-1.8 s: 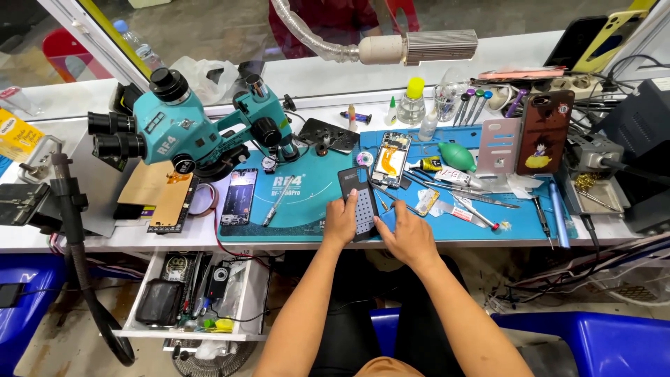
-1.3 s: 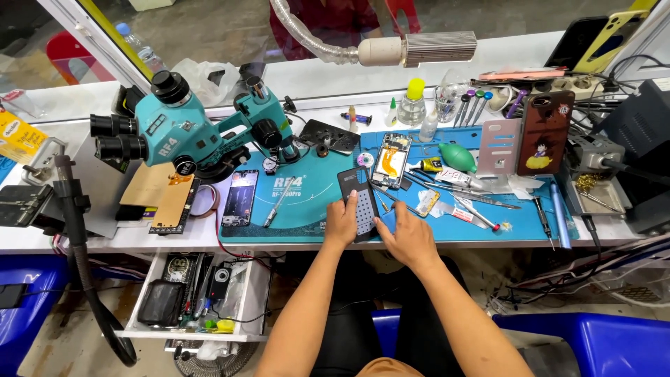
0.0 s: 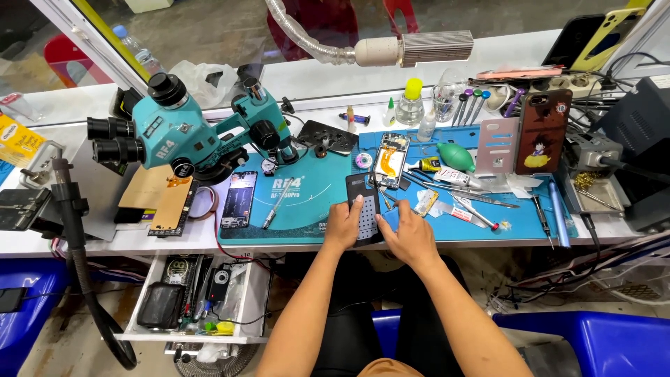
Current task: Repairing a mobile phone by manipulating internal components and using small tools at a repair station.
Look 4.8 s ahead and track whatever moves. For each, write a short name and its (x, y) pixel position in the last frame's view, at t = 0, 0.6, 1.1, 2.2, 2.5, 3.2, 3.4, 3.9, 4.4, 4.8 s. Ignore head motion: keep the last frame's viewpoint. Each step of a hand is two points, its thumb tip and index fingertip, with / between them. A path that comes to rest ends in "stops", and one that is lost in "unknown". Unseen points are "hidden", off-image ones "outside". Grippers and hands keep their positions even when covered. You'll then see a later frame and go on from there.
dark phone back cover: (364, 208) (348, 204) (340, 208) (338, 215) (340, 212) (362, 205) (364, 203) (362, 198) stops
blue rotary tool with metal tip: (397, 217) (416, 218) (408, 219) (399, 223) (406, 222) (425, 224) (429, 221) stops
left hand: (360, 195)/(354, 226) (342, 192)/(356, 188) (328, 186)/(358, 202) (334, 189)/(369, 193) (330, 188)/(362, 200) (350, 198)/(351, 180) (351, 195)/(349, 176) (363, 208)/(345, 172) (356, 199)/(343, 174) (358, 208)/(341, 174)
right hand: (377, 216)/(395, 210) (399, 216)/(414, 206) (388, 222)/(402, 209) (383, 227)/(394, 212) (389, 229)/(401, 213) (420, 202)/(419, 200) (423, 199)/(419, 198) stops

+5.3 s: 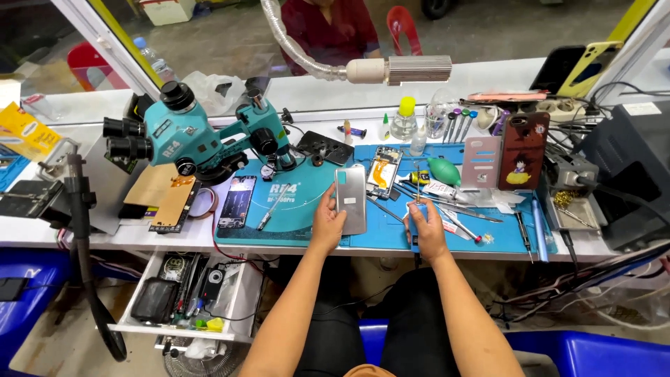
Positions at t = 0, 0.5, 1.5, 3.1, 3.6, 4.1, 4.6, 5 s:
dark phone back cover: (351, 200) (328, 181) (321, 183) stops
blue rotary tool with metal tip: (418, 224) (417, 226) (359, 313) hidden hidden hidden (317, 303) (341, 328)
left hand: (345, 216)/(335, 183) (321, 190)/(339, 171) (368, 320)/(370, 300) unknown
right hand: (412, 205)/(408, 205) (412, 205)/(407, 205) (372, 300)/(368, 278) outside/(409, 365) outside outside (439, 345)/(467, 342) (395, 363)/(400, 361)

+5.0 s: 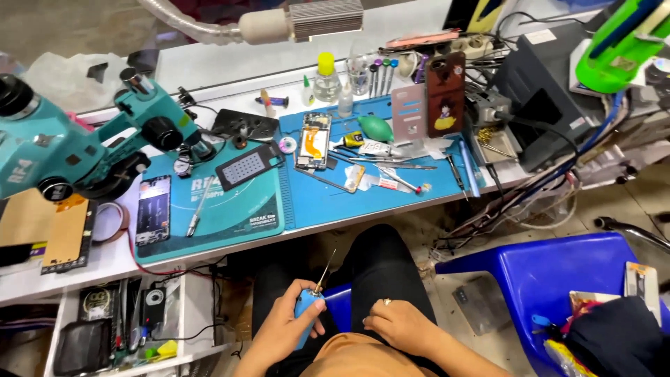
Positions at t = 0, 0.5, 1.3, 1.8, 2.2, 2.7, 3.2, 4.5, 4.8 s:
blue rotary tool with metal tip: (307, 312) (302, 307) (327, 316) (311, 314) (320, 232) (319, 219) (324, 220) stops
slim metal craft knife: (407, 165) (407, 165) (407, 165) (407, 165) (407, 165) (433, 162) (415, 159) (338, 182) (338, 179)
left hand: (324, 300)/(323, 295) (320, 295)/(319, 294) (346, 320)/(341, 310) (328, 317)/(322, 307) (323, 201)/(331, 193) (313, 184)/(326, 186) (321, 186)/(330, 193) (326, 186)/(336, 197) (325, 186)/(334, 198)
right hand: (366, 324)/(370, 321) (609, 245)/(622, 246) (351, 300)/(352, 291) (392, 252)/(390, 247) (425, 173)/(423, 172) (452, 167)/(452, 164) (424, 144)/(433, 136) (332, 177)/(331, 182) (332, 175)/(332, 181)

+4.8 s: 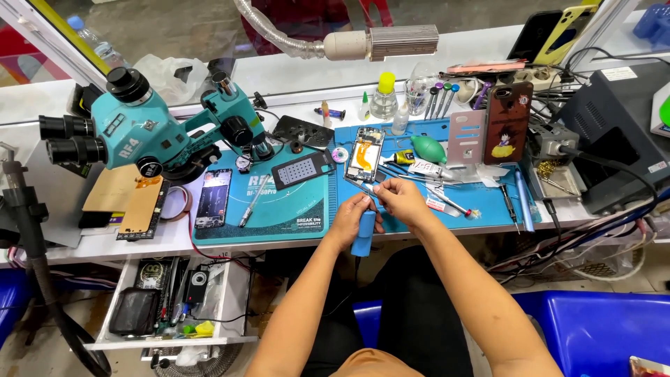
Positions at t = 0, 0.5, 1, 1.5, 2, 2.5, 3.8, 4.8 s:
slim metal craft knife: (383, 193) (382, 188) (420, 150) (374, 193) (376, 193) (375, 192) (419, 155) (414, 177)
right hand: (377, 188)/(377, 194) (375, 182)/(375, 187) (412, 149)/(409, 153) (367, 190)/(368, 194) (368, 189)/(366, 192) (374, 185)/(373, 190) (410, 152)/(407, 156) (424, 184)/(417, 180)

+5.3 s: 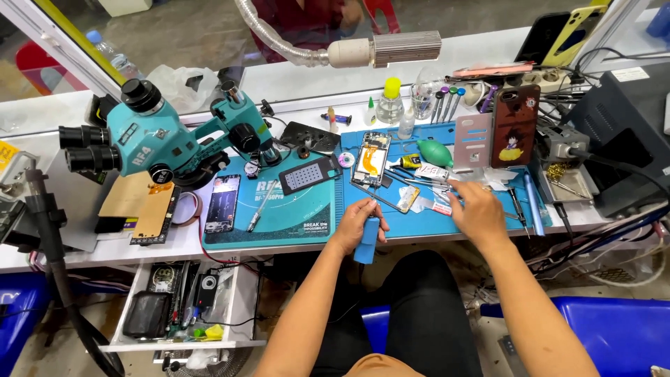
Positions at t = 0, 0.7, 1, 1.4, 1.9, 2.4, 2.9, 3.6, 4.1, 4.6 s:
blue rotary tool with metal tip: (366, 240) (371, 303) (365, 303) (368, 290) (368, 310) (372, 314) (362, 323) (365, 317) (340, 316) hidden
slim metal craft knife: (456, 192) (489, 208) stops
left hand: (375, 200)/(381, 216) (394, 282)/(386, 281) (387, 274)/(382, 287) (382, 255)/(389, 266) (375, 262)/(382, 270) (379, 260)/(384, 272) (381, 271)/(386, 282) (383, 267)/(388, 279) (344, 258)/(349, 266) (393, 295)/(388, 310)
right hand: (448, 195)/(448, 184) (386, 233)/(384, 239) (384, 243)/(385, 253) (387, 242)/(389, 253) (380, 253)/(382, 260) (382, 252)/(384, 261) (386, 264)/(391, 269) (422, 233)/(424, 238) (410, 289)/(426, 303) (415, 302)/(414, 282)

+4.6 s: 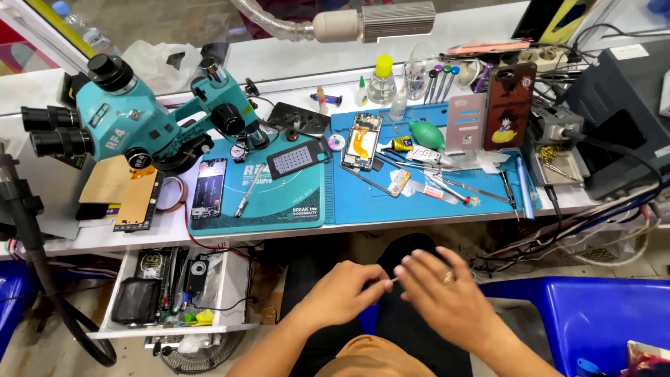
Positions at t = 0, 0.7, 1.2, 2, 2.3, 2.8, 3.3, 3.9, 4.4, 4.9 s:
blue rotary tool with metal tip: hidden hidden (291, 295) (353, 288) (355, 289) (364, 332) (344, 272) (339, 300) (349, 307) (353, 311)
left hand: (385, 282)/(380, 298) (378, 361)/(349, 362) (301, 244)/(313, 257) (325, 238)/(339, 237) (321, 238)/(331, 234) (225, 207)/(229, 199) (359, 251)/(359, 235) (352, 316)/(352, 305) (356, 319)/(359, 307) (363, 318)/(363, 304)
right hand: (407, 289)/(407, 269) (404, 356)/(408, 352) (432, 289)/(431, 262) (349, 293)/(340, 277) (353, 298)/(342, 276) (360, 330)/(350, 304) (360, 284)/(356, 248) (387, 289)/(381, 277) (398, 291)/(408, 288) (409, 282)/(415, 285)

